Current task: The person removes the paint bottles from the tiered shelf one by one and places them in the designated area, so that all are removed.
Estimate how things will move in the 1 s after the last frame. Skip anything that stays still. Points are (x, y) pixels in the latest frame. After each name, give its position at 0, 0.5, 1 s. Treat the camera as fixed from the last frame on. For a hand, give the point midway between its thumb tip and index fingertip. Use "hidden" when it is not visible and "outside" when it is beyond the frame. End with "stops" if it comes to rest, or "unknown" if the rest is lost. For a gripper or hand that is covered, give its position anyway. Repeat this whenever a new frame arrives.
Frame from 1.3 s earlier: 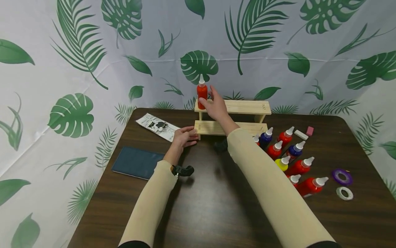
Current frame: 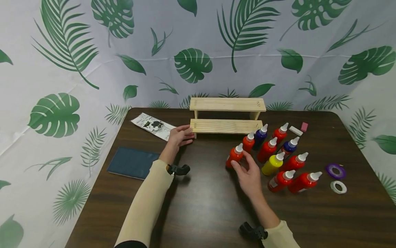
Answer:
red-orange paint bottle with white nozzle: (235, 156) (250, 160) (251, 160)
right hand: (237, 154) (253, 159) (254, 159)

